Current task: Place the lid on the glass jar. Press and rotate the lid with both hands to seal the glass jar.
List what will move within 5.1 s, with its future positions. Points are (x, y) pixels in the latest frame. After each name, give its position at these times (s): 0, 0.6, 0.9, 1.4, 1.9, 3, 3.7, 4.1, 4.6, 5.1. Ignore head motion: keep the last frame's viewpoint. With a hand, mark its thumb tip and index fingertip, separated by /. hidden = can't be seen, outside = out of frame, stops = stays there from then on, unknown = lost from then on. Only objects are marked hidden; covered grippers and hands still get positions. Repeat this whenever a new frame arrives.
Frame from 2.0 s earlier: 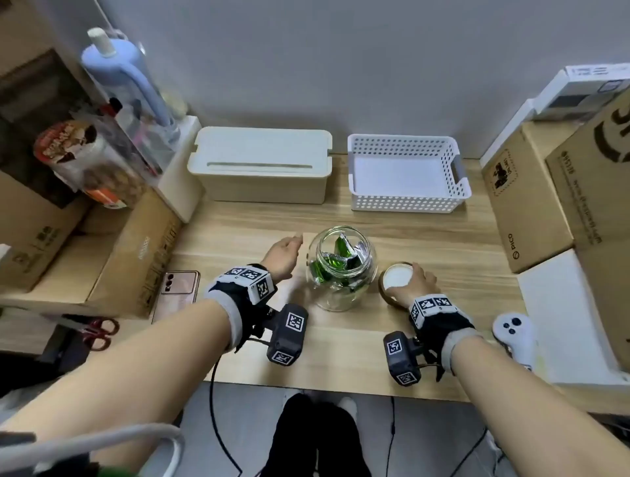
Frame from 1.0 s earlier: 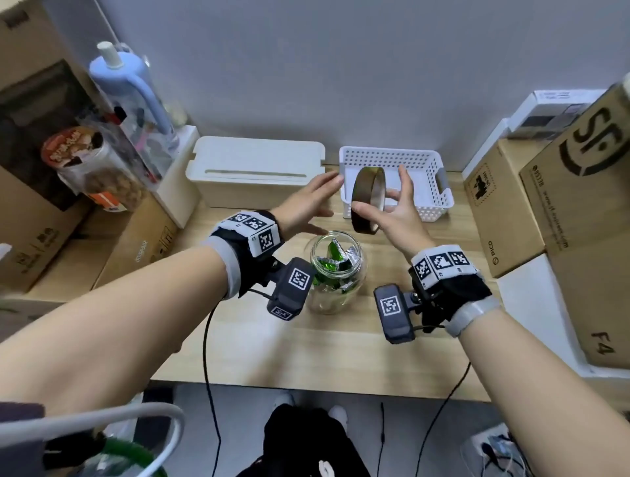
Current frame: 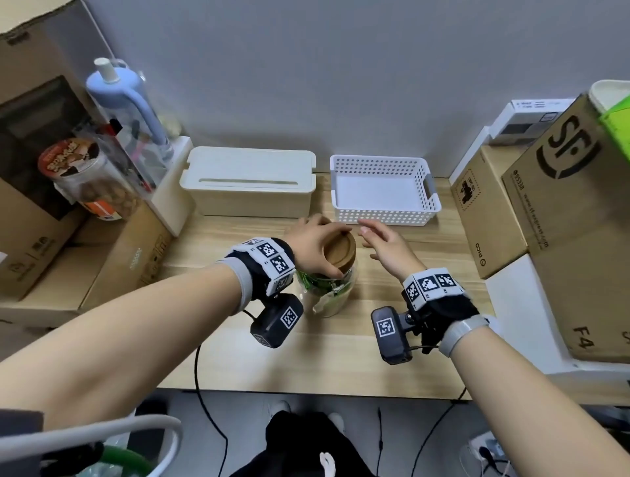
round wooden jar lid: (337, 251) (338, 258) (339, 254) (341, 254) (338, 260) hidden (322, 251) stops
left hand: (343, 277)/(350, 228) (339, 284)/(355, 231) (356, 275)/(356, 228) (360, 270)/(364, 227) (356, 268)/(362, 230) (357, 261)/(367, 228) (313, 298)/(306, 241) (329, 291)/(311, 237) stops
right hand: (362, 228)/(356, 219) (349, 242)/(343, 233) (350, 243)/(347, 231) (355, 221)/(354, 207) (345, 230)/(344, 211) (314, 234)/(302, 222) (321, 281)/(314, 220) (323, 285)/(303, 230) (302, 255)/(333, 225) (319, 281)/(318, 230)

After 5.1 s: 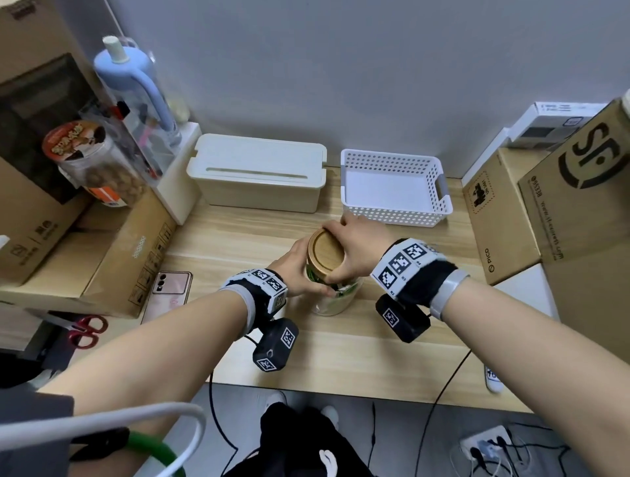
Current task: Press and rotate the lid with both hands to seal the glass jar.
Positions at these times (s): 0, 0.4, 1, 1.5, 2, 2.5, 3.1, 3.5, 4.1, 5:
left hand: (334, 294)/(319, 232) (336, 294)/(319, 236) (337, 295)/(319, 240) (335, 295)/(319, 237) (337, 295)/(318, 239) (336, 296)/(319, 242) (338, 294)/(319, 241) (333, 296)/(318, 244) (334, 295)/(316, 241) (322, 301)/(304, 240)
right hand: (326, 281)/(327, 228) (349, 287)/(314, 228) (345, 294)/(311, 234) (330, 290)/(319, 231) (343, 290)/(314, 232) (316, 278)/(320, 231) (312, 272)/(316, 233) (308, 266)/(320, 233) (311, 270)/(309, 237) (326, 255)/(327, 226)

